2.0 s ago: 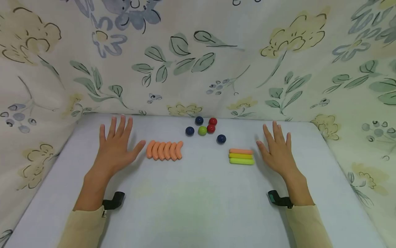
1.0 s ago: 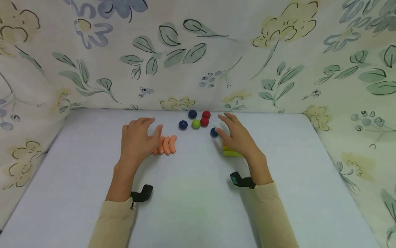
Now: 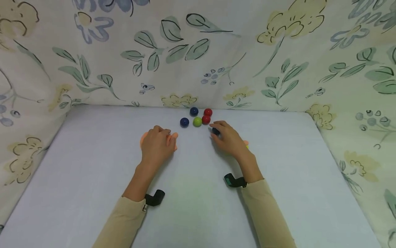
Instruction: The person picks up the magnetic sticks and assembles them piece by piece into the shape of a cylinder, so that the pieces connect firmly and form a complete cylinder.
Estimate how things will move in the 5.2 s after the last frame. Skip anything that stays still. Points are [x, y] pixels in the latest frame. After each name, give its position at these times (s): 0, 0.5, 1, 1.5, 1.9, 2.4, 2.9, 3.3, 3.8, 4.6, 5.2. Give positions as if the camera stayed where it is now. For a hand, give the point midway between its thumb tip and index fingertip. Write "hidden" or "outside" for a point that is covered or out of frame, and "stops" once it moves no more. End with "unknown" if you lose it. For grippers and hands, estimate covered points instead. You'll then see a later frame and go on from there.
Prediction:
dark blue magnetic ball: [215, 130] [216, 131] [215, 132] [215, 131] [214, 131] [203, 132] [197, 136] [196, 137] stops
curved orange magnetic stick: [175, 140] [178, 139] [186, 142] [187, 141] [186, 139] [186, 141] [187, 145] [186, 146] stops
left hand: [171, 135] [177, 139] [183, 145] [189, 140] [188, 137] [190, 140] [191, 141] [191, 142] [190, 143] stops
right hand: [210, 131] [212, 131] [212, 132] [213, 132] [211, 132] [202, 133] [196, 137] [195, 138] [194, 139] [193, 128] [182, 120]

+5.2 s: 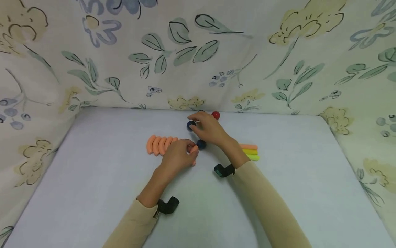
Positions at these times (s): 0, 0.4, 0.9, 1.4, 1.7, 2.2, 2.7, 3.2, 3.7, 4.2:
dark blue magnetic ball: [191, 125] [191, 126] [189, 126] [195, 130] [205, 139] [207, 159] [203, 168] [202, 168] [204, 167] [210, 166]
right hand: [189, 123] [187, 127] [187, 127] [192, 130] [202, 140] [204, 160] [200, 170] [198, 171] [199, 170] [204, 168]

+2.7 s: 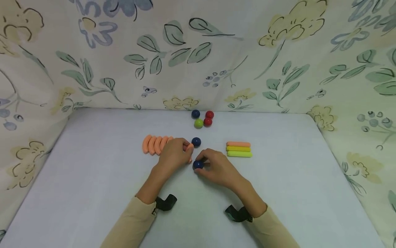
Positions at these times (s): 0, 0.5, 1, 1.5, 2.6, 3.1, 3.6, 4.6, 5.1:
dark blue magnetic ball: [196, 142] [196, 141] [194, 141] [193, 143] [191, 146] [188, 150] [187, 153] [187, 156] [186, 159]
dark blue magnetic ball: [198, 165] [197, 166] [200, 165] [205, 163] [212, 160] stops
curved orange magnetic stick: [189, 152] [189, 152] [190, 153] [192, 157] [197, 159] [197, 162] [198, 163] [199, 166] [200, 167]
curved orange magnetic stick: [145, 144] [145, 144] [145, 144] [145, 144] [145, 144] [146, 144] [143, 142] [174, 134] [187, 143]
left hand: [191, 147] [191, 148] [190, 147] [189, 147] [145, 138] [144, 141] [143, 139] [177, 133] [189, 139]
right hand: [195, 167] [194, 169] [194, 167] [199, 165] [208, 163] [209, 161] stops

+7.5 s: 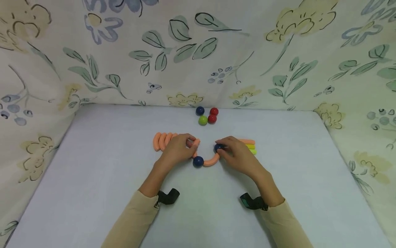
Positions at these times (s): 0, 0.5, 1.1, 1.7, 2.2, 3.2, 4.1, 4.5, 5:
dark blue magnetic ball: [200, 111] [200, 111] [200, 111] [198, 109] [198, 112] [198, 118] [203, 137] stops
right hand: [216, 147] [211, 133] [201, 111] [194, 109] [195, 111] [196, 117] [200, 137] [203, 137] [212, 145]

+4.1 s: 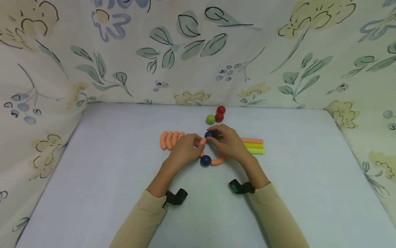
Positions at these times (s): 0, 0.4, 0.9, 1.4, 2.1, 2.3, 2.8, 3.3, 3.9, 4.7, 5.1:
dark blue magnetic ball: [205, 161] [205, 161] [206, 162] [212, 163] [219, 165] [219, 164] [220, 164] [222, 162] [230, 156] stops
dark blue magnetic ball: [227, 147] [227, 147] [227, 147] [227, 144] [227, 141] [227, 142] [227, 142] [224, 139] [219, 135] stops
dark blue magnetic ball: [210, 136] [210, 137] [210, 138] [208, 139] [205, 142] [206, 143] [205, 142] [203, 145] [205, 150] stops
curved orange magnetic stick: [218, 161] [218, 161] [220, 162] [224, 160] [228, 158] [229, 156] [228, 151] [228, 146] [228, 142] stops
curved orange magnetic stick: [202, 146] [203, 147] [202, 148] [204, 151] [207, 158] [207, 158] [206, 157] [208, 159] [216, 161] stops
left hand: [204, 144] [203, 139] [204, 143] [203, 145] [203, 152] [202, 149] [185, 131] [163, 131] [162, 138] [159, 142] [160, 139]
right hand: [207, 136] [210, 136] [219, 144] [221, 145] [221, 142] [224, 141] [213, 166] [217, 166] [228, 159] stops

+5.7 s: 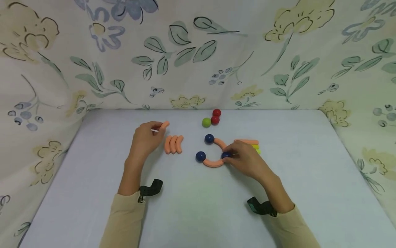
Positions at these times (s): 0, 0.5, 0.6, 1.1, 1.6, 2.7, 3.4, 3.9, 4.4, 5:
curved orange magnetic stick: [163, 128] [191, 138] [195, 142] [197, 145] [197, 145] [199, 145] stops
left hand: [165, 125] [192, 137] [195, 141] [198, 145] [198, 144] [201, 143] [201, 143] [201, 142] [202, 154] [205, 158]
right hand: [223, 158] [222, 159] [223, 159] [223, 158] [222, 160] [223, 158] [222, 158] [222, 158] [236, 148] [239, 152]

